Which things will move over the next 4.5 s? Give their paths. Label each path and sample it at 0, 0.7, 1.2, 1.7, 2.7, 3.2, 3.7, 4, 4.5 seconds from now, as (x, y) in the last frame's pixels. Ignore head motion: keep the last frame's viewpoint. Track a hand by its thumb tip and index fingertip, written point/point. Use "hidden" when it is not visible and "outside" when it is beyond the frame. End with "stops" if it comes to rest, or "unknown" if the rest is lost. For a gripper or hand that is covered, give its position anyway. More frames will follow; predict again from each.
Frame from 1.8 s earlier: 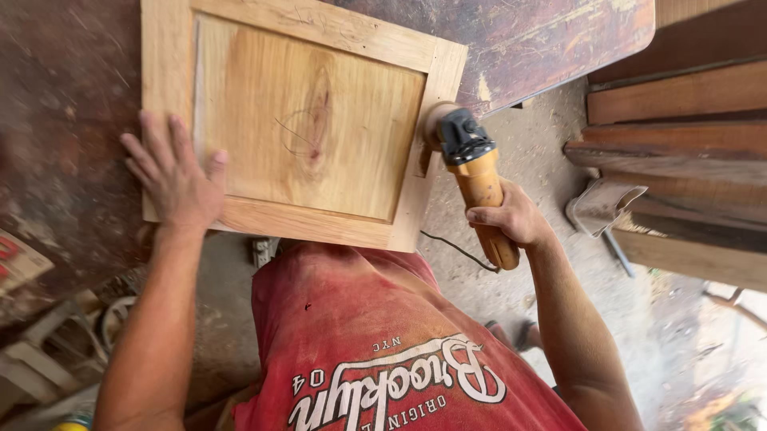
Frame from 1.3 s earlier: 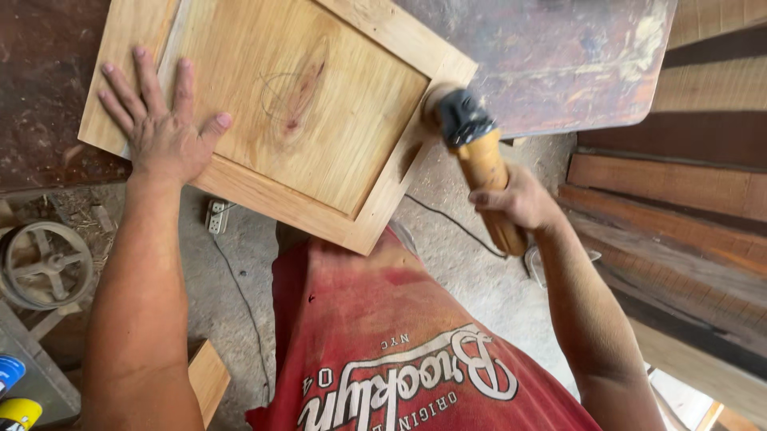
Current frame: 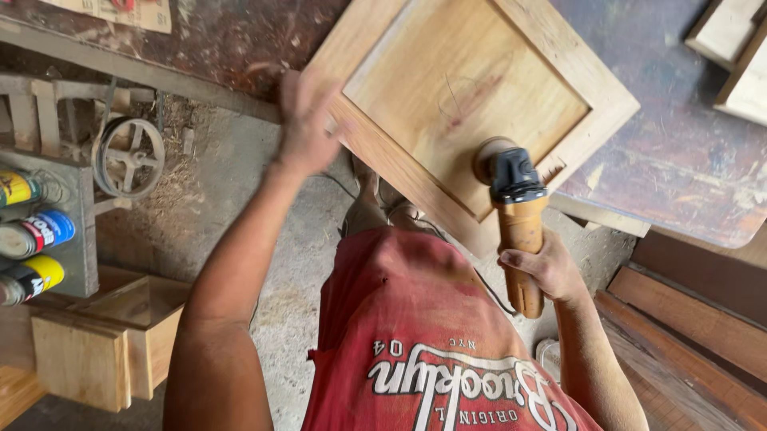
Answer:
orange and black angle grinder: (519, 221) (405, 120) (403, 133) (453, 64) (456, 54) (478, 86) (481, 61) (524, 114) (452, 66)
left hand: (358, 123)/(339, 78) (313, 65)/(315, 49) (305, 58)/(311, 46) (308, 53)/(310, 38) (309, 38)/(312, 23) (314, 38)/(316, 20) (311, 35)/(311, 17) (315, 34)/(314, 16) (308, 36)/(309, 17)
right hand: (504, 256)/(505, 241) (400, 160)/(408, 138) (405, 174)/(406, 149) (442, 101)/(450, 89) (443, 80)/(449, 77) (457, 111)/(463, 108) (456, 76)/(463, 85) (501, 126)/(505, 131) (426, 93)/(435, 96)

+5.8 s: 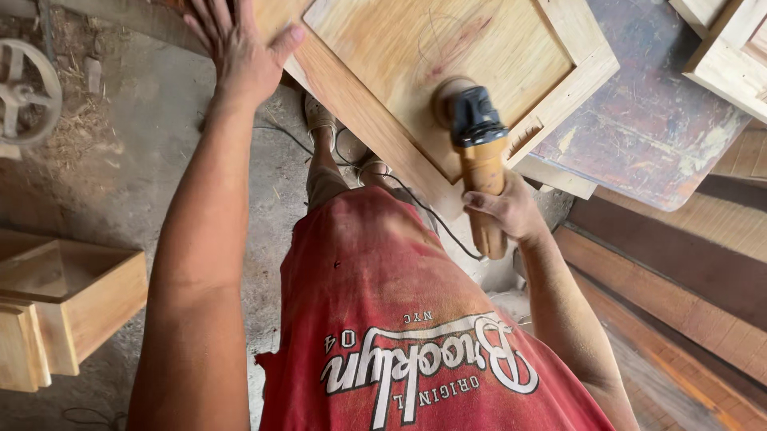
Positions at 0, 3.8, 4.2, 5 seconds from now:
orange and black angle grinder: (482, 165) (452, 153) (507, 120) (528, 118)
wooden cabinet door with a knot in its panel: (443, 54) (438, 21) (424, 31) (413, 27)
left hand: (301, 35)/outside (311, 17)/(304, 8) (305, 26)/outside (314, 21)/outside
right hand: (469, 200)/(472, 183) (445, 195)/(449, 170) (486, 155)/(491, 138) (503, 149)/(504, 136)

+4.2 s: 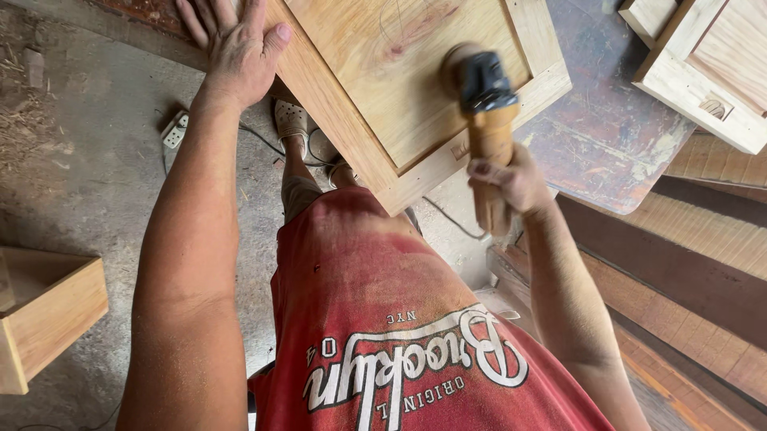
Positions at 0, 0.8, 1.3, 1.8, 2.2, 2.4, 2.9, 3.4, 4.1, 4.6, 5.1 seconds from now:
orange and black angle grinder: (489, 134) (509, 132) (492, 133) (495, 132) (418, 157) (387, 137) (352, 111) (431, 70) (405, 73) (349, 84) (360, 84)
wooden cabinet door with a knot in its panel: (407, 38) (402, 34) (400, 26) (400, 32) (399, 28) (380, 18) (366, 14) (366, 12) (371, 4) (361, 11) (360, 12)
left hand: (286, 25)/outside (296, 21)/outside (294, 19)/outside (288, 23)/outside (270, 26)/outside outside outside (219, 3)/outside stops
right hand: (469, 168)/(472, 150) (485, 162)/(485, 148) (472, 159)/(473, 146) (473, 159)/(475, 150) (405, 192)/(410, 178) (374, 178)/(380, 162) (344, 151)/(351, 129) (409, 106)/(418, 94) (387, 110)/(399, 97) (342, 131)/(351, 112) (350, 128)/(359, 107)

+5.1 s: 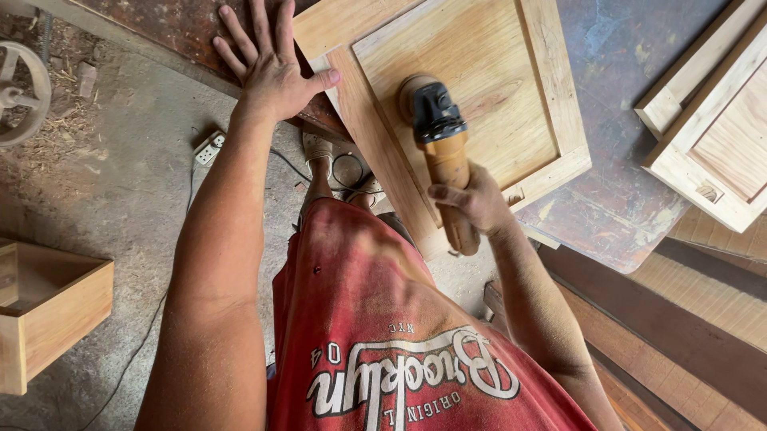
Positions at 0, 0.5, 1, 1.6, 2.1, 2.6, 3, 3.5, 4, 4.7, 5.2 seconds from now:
orange and black angle grinder: (446, 158) (480, 144) (433, 151) (448, 156) (498, 140) (500, 176) (485, 180) (420, 155) (412, 147) (398, 149) (453, 110)
wooden cabinet door with a knot in its panel: (453, 101) (456, 102) (456, 103) (462, 98) (466, 103) (462, 102) (455, 92) (424, 108) stops
left hand: (339, 81)/outside (338, 77)/outside (335, 73)/(289, 0) (335, 72)/outside (336, 70)/outside (331, 70)/(293, 5) (308, 67)/(276, 32) (298, 67)/(287, 36) (294, 68)/(284, 39) stops
right hand: (434, 194)/(439, 174) (462, 176)/(467, 161) (425, 185)/(429, 167) (443, 187)/(443, 164) (476, 171)/(480, 160) (483, 198)/(481, 185) (471, 215)/(474, 202) (418, 198)/(419, 173) (410, 189)/(414, 163) (403, 195)/(400, 168) (443, 156)/(446, 135)

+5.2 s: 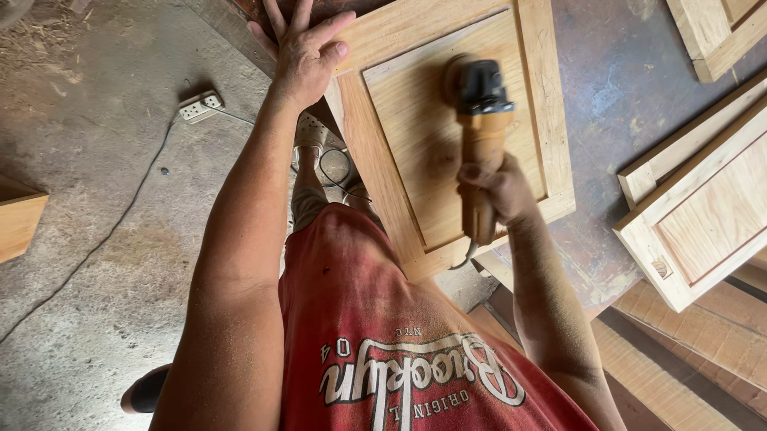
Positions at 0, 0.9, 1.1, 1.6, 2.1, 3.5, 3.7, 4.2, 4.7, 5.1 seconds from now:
orange and black angle grinder: (482, 139) (500, 139) (437, 145) (485, 139) (490, 175) (428, 150) (435, 119) (473, 96) (502, 98) (502, 102)
wooden cabinet door with a knot in its panel: (453, 129) (462, 127) (462, 123) (466, 124) (474, 136) (462, 106) (449, 101) (460, 80) (477, 78) (478, 80)
left hand: (349, 45)/(352, 23) (349, 38)/(356, 19) (346, 35)/(356, 16) (353, 33)/(358, 16) (356, 44)/(354, 16) outside outside outside outside outside
right hand: (462, 175)/(465, 158) (473, 171)/(476, 151) (428, 184)/(430, 155) (461, 172)/(461, 160) (467, 197)/(469, 189) (405, 176)/(414, 162) (412, 139)/(422, 132) (454, 110)/(464, 103) (485, 105)/(483, 105) (487, 108)/(480, 111)

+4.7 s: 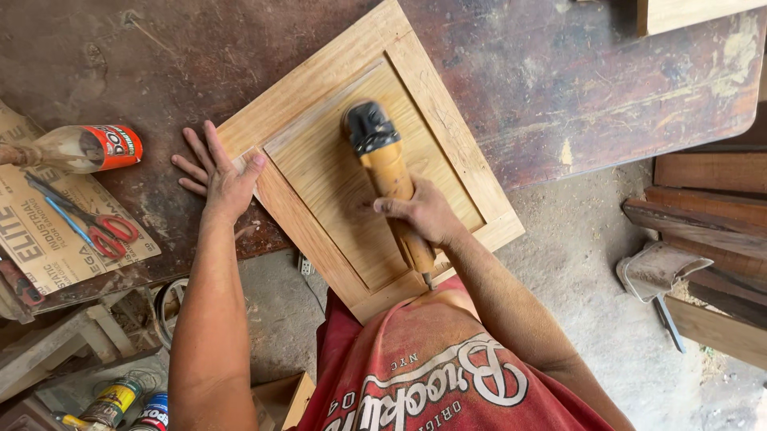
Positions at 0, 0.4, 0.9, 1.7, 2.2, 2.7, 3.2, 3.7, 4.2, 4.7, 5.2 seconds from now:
orange and black angle grinder: (387, 177) (391, 177) (387, 173) (382, 210) (352, 230) (366, 239) (412, 249) (423, 253) (397, 273) (396, 280) (428, 263)
wooden cabinet door with a knot in its panel: (369, 170) (371, 172) (371, 168) (367, 179) (360, 183) (356, 190) (360, 192) (359, 195) (364, 190) (367, 187) (371, 190)
left hand: (267, 159)/(205, 126) (267, 159)/(205, 125) (266, 157)/(202, 124) (265, 158)/(203, 126) (250, 152)/(211, 117) (251, 153)/(213, 116) (255, 150)/(224, 116) (298, 207)/(266, 150) (298, 203)/(266, 145) (301, 201)/(265, 145) (308, 187)/(265, 138)
right hand: (379, 205)/(386, 190) (382, 204)/(391, 192) (375, 205)/(386, 192) (383, 234)/(390, 221) (353, 258)/(360, 239) (366, 270)/(368, 250) (402, 279)/(405, 259) (413, 279)/(418, 262) (398, 301)/(401, 280) (390, 313)/(392, 291) (415, 295)/(419, 277)

